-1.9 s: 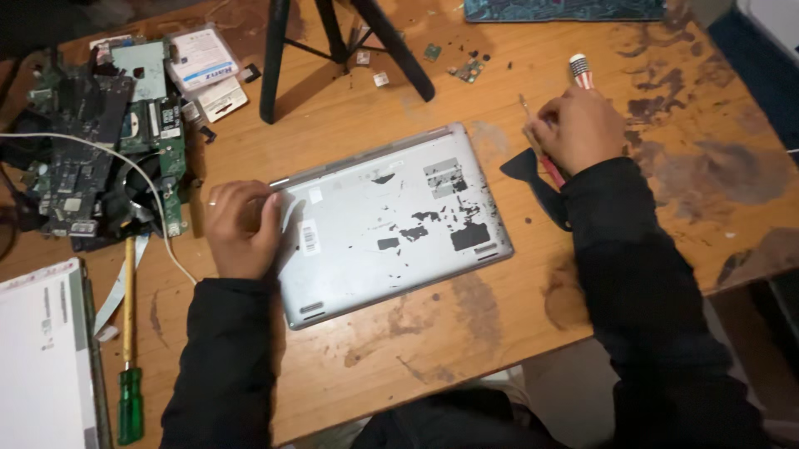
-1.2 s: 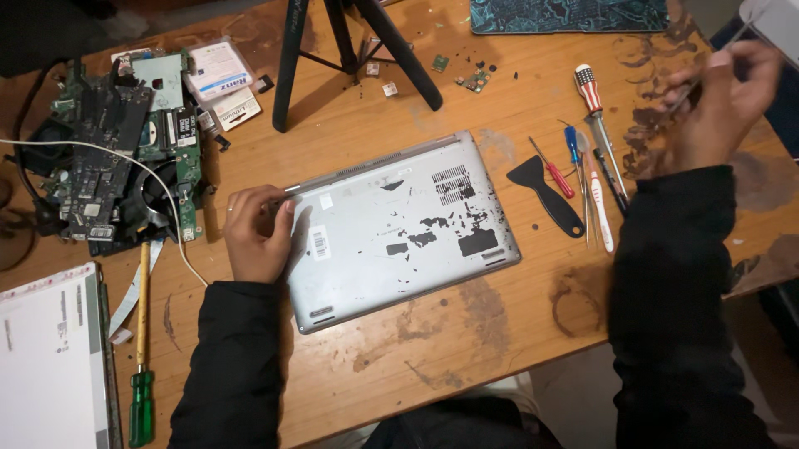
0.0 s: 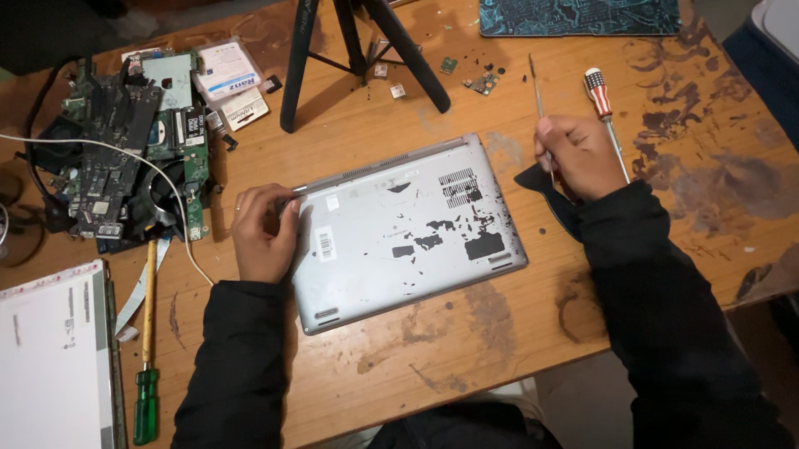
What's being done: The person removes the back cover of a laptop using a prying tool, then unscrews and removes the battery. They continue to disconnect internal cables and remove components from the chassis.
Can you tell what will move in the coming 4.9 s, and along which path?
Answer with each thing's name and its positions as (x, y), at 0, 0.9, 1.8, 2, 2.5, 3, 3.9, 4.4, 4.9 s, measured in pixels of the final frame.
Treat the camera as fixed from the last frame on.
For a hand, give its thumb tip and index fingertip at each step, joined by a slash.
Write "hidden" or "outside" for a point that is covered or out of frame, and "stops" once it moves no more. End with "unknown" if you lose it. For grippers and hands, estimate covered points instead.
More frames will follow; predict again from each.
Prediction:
thin metal prying tool: (542, 118) (524, 156) (532, 151) (535, 149) (527, 144) (524, 154) (519, 166) stops
left hand: (294, 203)/(289, 196) (295, 205)/(282, 192) (328, 198)/(310, 183) (324, 193)/(311, 185) (317, 193)/(310, 186) (313, 193)/(310, 186) (314, 191)/(313, 185) (517, 353)/(509, 301) (497, 323)/(491, 279)
right hand: (545, 126)/(544, 156) (501, 163)/(519, 160) (518, 150)/(529, 148) (511, 152)/(525, 149) (497, 161)/(520, 154) (491, 164)/(515, 154) (483, 163)/(512, 172) stops

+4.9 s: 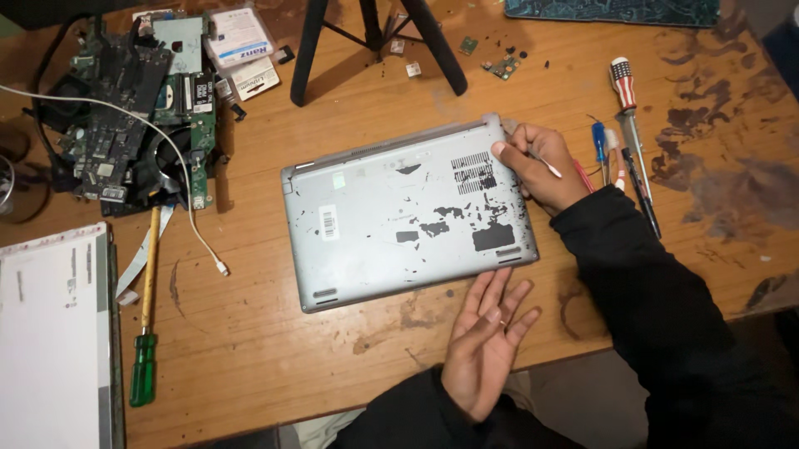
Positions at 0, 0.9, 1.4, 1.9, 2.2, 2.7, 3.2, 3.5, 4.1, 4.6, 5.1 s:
silver laptop back cover: (408, 215) (399, 218) (403, 215) (404, 216) (405, 215) (404, 214) (409, 212) (411, 212) (407, 208) (397, 215) (423, 155)
thin metal prying tool: (534, 152) (486, 259) (456, 327) (450, 319) (454, 316) (454, 315) (439, 318) (439, 314) (549, 224) (529, 189) (543, 156)
left hand: (495, 311)/(492, 267) (499, 341)/(484, 291) (472, 312)/(503, 306) (487, 319)/(507, 311) (494, 332)/(503, 307) (505, 336)/(512, 314) (507, 337)/(505, 308) (509, 338)/(502, 312) (494, 339)/(488, 270) (467, 330)/(474, 259) (403, 259)/(414, 249)
right hand: (495, 148)/(520, 159) (457, 293)/(445, 290) (452, 337)/(431, 321) (441, 328)/(422, 310) (437, 320)/(416, 304) (436, 331)/(420, 315) (433, 320)/(406, 313) (429, 320)/(402, 313) (499, 216)/(487, 218) (512, 194)/(486, 192) (515, 156)/(508, 151)

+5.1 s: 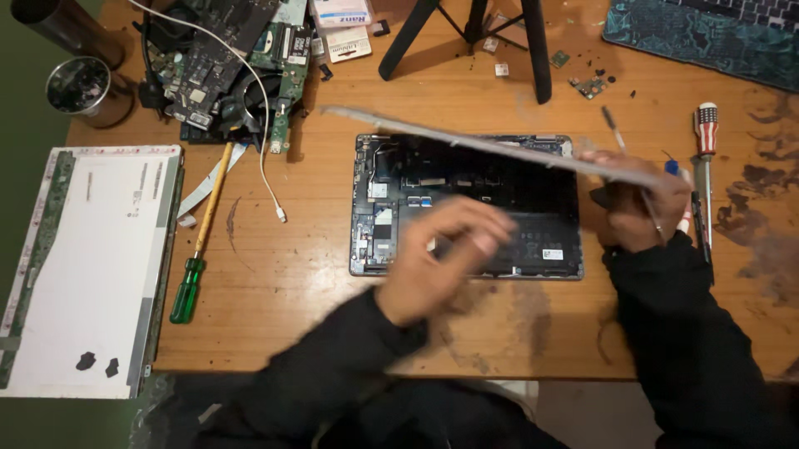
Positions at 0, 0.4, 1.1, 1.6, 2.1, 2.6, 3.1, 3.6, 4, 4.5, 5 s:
silver laptop back cover: (499, 150) (536, 96) (509, 155) (312, 209) (155, 282) (172, 264) stops
thin metal prying tool: (633, 175) (683, 190) (687, 161) (651, 145) (660, 155) (635, 144) (649, 155) (633, 153) (631, 162) stops
left hand: (485, 240)/(497, 234) (359, 135)/(332, 91) (366, 187)/(394, 157) (233, 346)/(240, 292) (160, 398)/(157, 364) (167, 355)/(192, 374) (387, 149)/(368, 171) (365, 139)/(353, 132) (393, 165)/(376, 129) (378, 148)/(362, 126) (354, 133)/(338, 133)
right hand: (602, 169)/(596, 162) (639, 158)/(642, 140) (649, 154)/(631, 159) (687, 141)/(638, 156) (671, 138)/(636, 149) (616, 151)/(611, 134) (641, 162)/(628, 152) (626, 169)/(647, 130) (569, 193)/(576, 179) (594, 182)/(600, 188) (663, 152)/(668, 172)

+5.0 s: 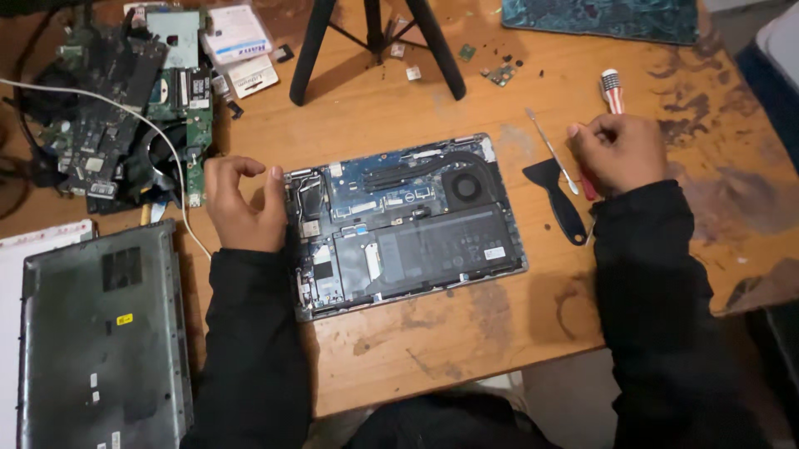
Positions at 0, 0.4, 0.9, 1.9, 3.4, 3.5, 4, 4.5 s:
screwdriver with stars-and-stripes handle: (617, 114) (617, 114) (621, 115) (592, 109) hidden hidden (615, 42) (528, 113)
left hand: (273, 171)/(255, 174) (272, 170)/(256, 172) (276, 169)/(260, 172) (288, 176)/(276, 177) (299, 179)/(287, 179) (302, 180)/(291, 179) (301, 182)/(290, 184) (315, 185)/(306, 177)
right hand: (577, 132)/(586, 149) (600, 150)/(617, 164) (631, 121)/(638, 136) (657, 93)/(669, 74) outside/(779, 54) (792, 40)/(764, 45) (596, 66)/(580, 84) (532, 121)/(506, 137)

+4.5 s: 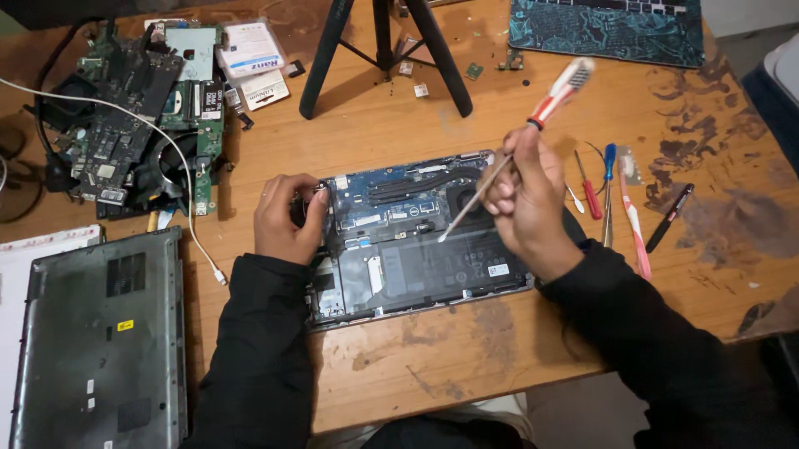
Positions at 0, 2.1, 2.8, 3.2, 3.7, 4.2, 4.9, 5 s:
screwdriver with stars-and-stripes handle: (532, 126) (445, 191) (454, 188) (452, 185) (432, 189) (433, 190) (419, 184) (422, 186)
left hand: (322, 193)/(313, 185) (87, 181)/(61, 168) (369, 160)/(370, 162) (412, 202)/(413, 202) (424, 222)/(427, 212) (426, 219)/(419, 211) (424, 214)/(420, 202) (424, 216)/(411, 207)
right hand: (536, 134)/(510, 149) (424, 209)/(429, 211) (435, 197)/(435, 204) (433, 197)/(435, 201) (421, 205)/(423, 194) (432, 194)/(427, 172) (425, 203)/(414, 189) (419, 212)/(417, 195)

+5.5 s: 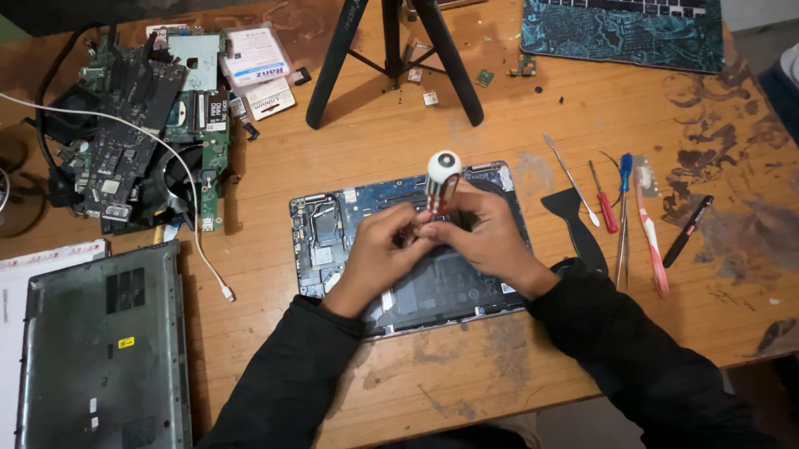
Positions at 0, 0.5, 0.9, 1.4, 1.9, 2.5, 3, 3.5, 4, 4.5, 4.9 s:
screwdriver with stars-and-stripes handle: (436, 210) (438, 199) (448, 191) (520, 150) (770, 71) (765, 67) (656, 103) (527, 167) (520, 173) (549, 166) (554, 167)
left hand: (435, 236)/(426, 218) (436, 238)/(434, 214) (434, 229)/(425, 221) (435, 233)/(434, 228) (477, 213)/(472, 211) (565, 255)/(561, 245) (504, 210)/(509, 205) (424, 177)/(430, 175) (414, 184)/(422, 185) (379, 170)/(383, 168) (383, 173)/(389, 170)
right hand: (428, 231)/(425, 212) (432, 222)/(430, 201) (440, 213)/(428, 207) (493, 176)/(479, 169) (701, 93)/(690, 89) (697, 88)/(682, 83) (606, 120)/(603, 125) (504, 189)/(502, 196) (487, 198)/(487, 203) (536, 194)/(533, 196) (539, 193)/(538, 196)

